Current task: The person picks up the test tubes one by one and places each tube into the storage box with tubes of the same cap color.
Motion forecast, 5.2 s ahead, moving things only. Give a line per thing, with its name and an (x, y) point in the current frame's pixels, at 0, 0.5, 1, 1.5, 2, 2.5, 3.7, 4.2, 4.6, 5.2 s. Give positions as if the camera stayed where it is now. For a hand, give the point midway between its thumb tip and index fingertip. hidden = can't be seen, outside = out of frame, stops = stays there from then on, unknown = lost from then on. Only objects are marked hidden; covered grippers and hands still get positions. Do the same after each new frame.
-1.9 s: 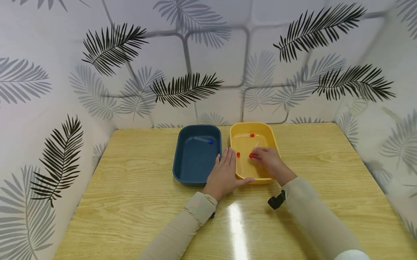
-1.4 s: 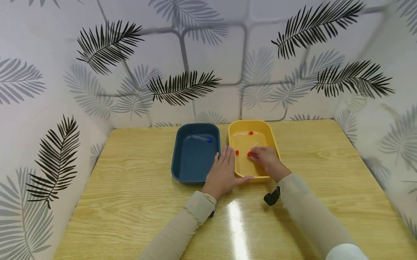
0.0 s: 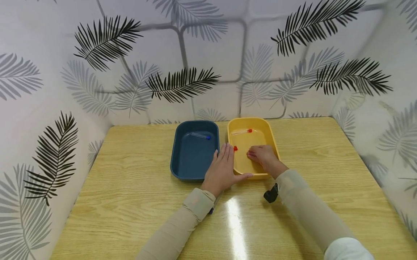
clear test tube with blue cap: hidden hidden hidden (211, 203) (211, 203) (212, 199) (214, 200) (215, 201) (215, 196) (209, 178)
right hand: (248, 147) (248, 147) (245, 141) (236, 138) (216, 153) stops

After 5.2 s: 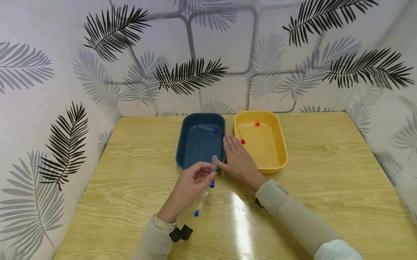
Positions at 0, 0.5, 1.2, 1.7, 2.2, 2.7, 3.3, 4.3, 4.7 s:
clear test tube with blue cap: (214, 171) (196, 147) (196, 136) (198, 142) (200, 145) (199, 146) (200, 146) (216, 138) (216, 138)
left hand: (215, 169) (200, 145) (200, 135) (201, 140) (203, 142) stops

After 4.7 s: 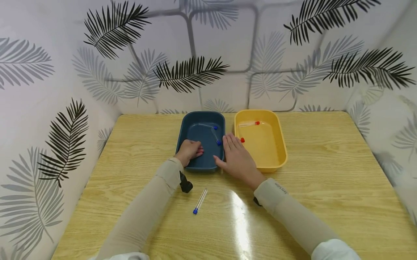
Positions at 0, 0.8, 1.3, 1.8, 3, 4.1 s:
left hand: (202, 143) (204, 139) (207, 159) (199, 186) (204, 192) (205, 192)

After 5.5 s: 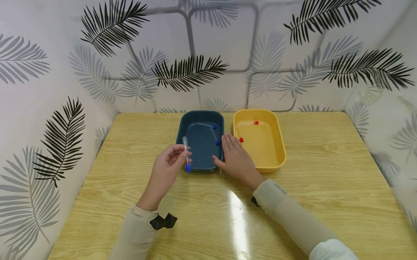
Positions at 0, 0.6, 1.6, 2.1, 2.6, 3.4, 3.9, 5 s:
clear test tube with blue cap: (187, 154) (189, 142) (199, 141) (200, 143) (200, 145) (200, 145) (199, 144) (206, 138)
left hand: (191, 149) (193, 138) (202, 139) (203, 140) (203, 142) (202, 142) stops

